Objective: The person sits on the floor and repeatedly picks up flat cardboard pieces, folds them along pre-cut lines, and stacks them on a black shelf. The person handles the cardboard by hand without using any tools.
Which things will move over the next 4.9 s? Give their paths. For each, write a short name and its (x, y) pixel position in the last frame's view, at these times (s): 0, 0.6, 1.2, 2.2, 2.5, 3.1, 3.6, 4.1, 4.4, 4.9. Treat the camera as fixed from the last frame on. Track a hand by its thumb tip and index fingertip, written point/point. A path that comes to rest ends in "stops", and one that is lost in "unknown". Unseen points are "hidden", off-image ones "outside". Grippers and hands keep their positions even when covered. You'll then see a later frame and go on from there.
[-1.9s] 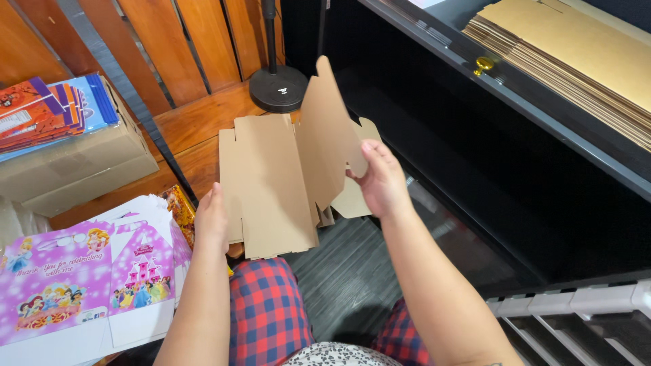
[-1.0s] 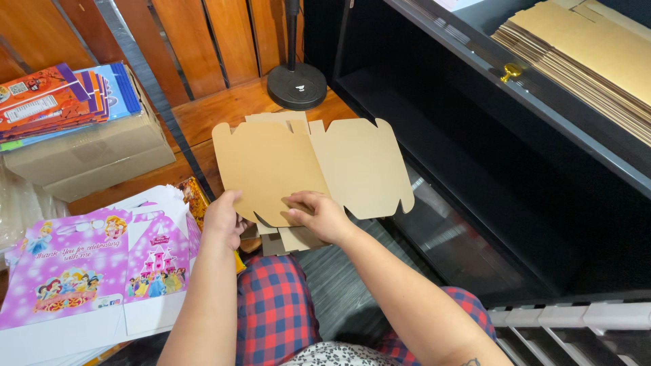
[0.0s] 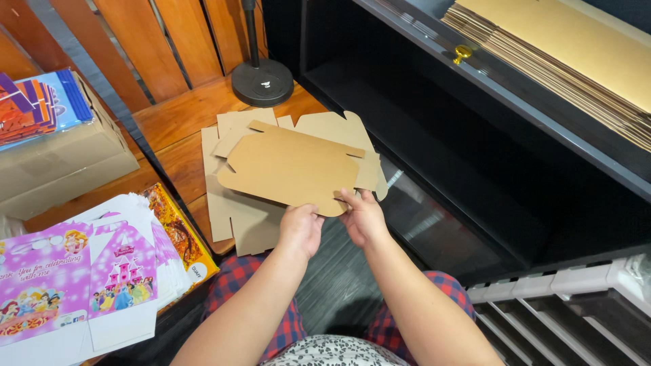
flat brown cardboard box blank: (295, 168) (303, 166) (329, 105) (625, 23) (610, 29) (593, 43) (599, 43) (598, 44) (602, 43) (585, 51)
left hand: (321, 204)/(308, 191) (247, 175)/(235, 175) (230, 156)/(226, 169) outside outside (523, 5)/(510, 6) (523, 7)/(508, 10) (527, 3)/(507, 9) (520, 4)/(501, 11) (453, 89)/(438, 66)
right hand: (345, 186)/(350, 180) (347, 194)/(358, 179) (448, 156)/(457, 145) outside outside outside outside outside outside outside

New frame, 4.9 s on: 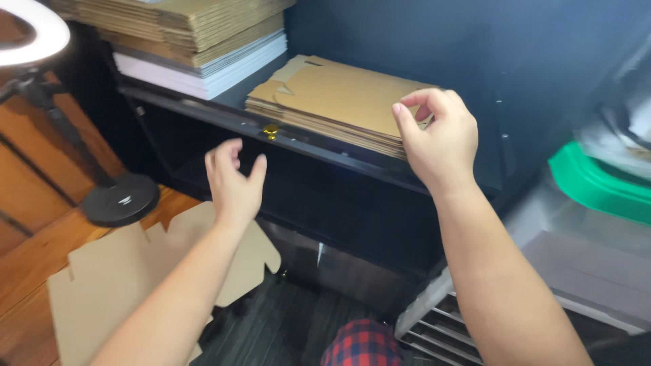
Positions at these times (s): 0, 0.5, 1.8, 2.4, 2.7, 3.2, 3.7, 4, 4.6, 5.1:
flat brown cardboard box blank: (153, 280) (153, 280) (12, 342) outside outside outside outside outside outside outside
left hand: (261, 159)/(238, 146) (152, 310)/(125, 303) (135, 339)/(117, 323) (136, 338)/(118, 323) (137, 338)/(117, 324) (63, 325)/(82, 326) outside/(12, 343) outside outside (7, 353)/(72, 328)
right hand: (399, 109)/(405, 106) (297, 220)/(295, 214) (267, 268)/(278, 249) (262, 261)/(275, 241) (260, 238)/(263, 234) (207, 234)/(176, 242) (154, 290)/(154, 281) (157, 289)/(170, 280) (169, 285)/(170, 284) (178, 272)/(182, 266)

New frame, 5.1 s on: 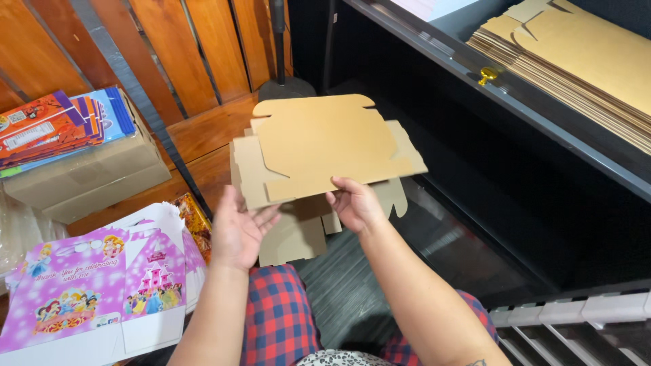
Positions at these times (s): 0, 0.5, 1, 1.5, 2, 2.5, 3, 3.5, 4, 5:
flat brown cardboard box blank: (325, 150) (319, 155) (317, 155) (461, 103) outside outside outside outside outside (618, 66)
left hand: (230, 189)/(260, 190) (262, 194)/(247, 185) (245, 197)/(235, 186) (321, 154)/(319, 123) (552, 33)/(548, 30) (551, 5)/(534, 7) (526, 21)/(511, 19) (523, 30)/(499, 25) (516, 23)/(473, 15) (282, 207)/(269, 195)
right hand: (335, 180)/(337, 177) (372, 177)/(372, 175) (402, 184)/(406, 178) (603, 186)/(605, 170) outside outside outside outside outside (438, 215)/(437, 200)

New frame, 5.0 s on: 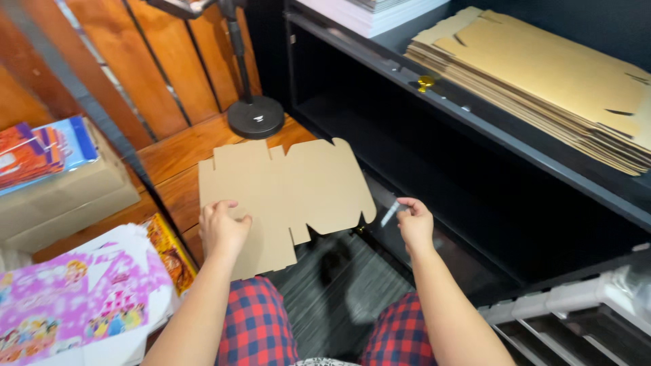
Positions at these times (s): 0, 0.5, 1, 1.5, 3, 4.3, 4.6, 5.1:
flat brown cardboard box blank: (283, 201) (273, 201) (275, 203) (272, 203) (253, 197) (301, 185) (360, 123) outside
left hand: (249, 217)/(235, 207) (238, 224)/(211, 210) (224, 224)/(200, 212) (222, 223)/(209, 212) (253, 217)/(250, 217) (239, 214)/(229, 209) (249, 190)/(239, 176) (431, 78)/(395, 33)
right hand: (400, 215)/(399, 201) (374, 211)/(381, 206) (375, 216)/(384, 208) (378, 212)/(388, 204) (358, 224)/(348, 224) (355, 223)/(353, 223) (408, 210)/(403, 204) outside

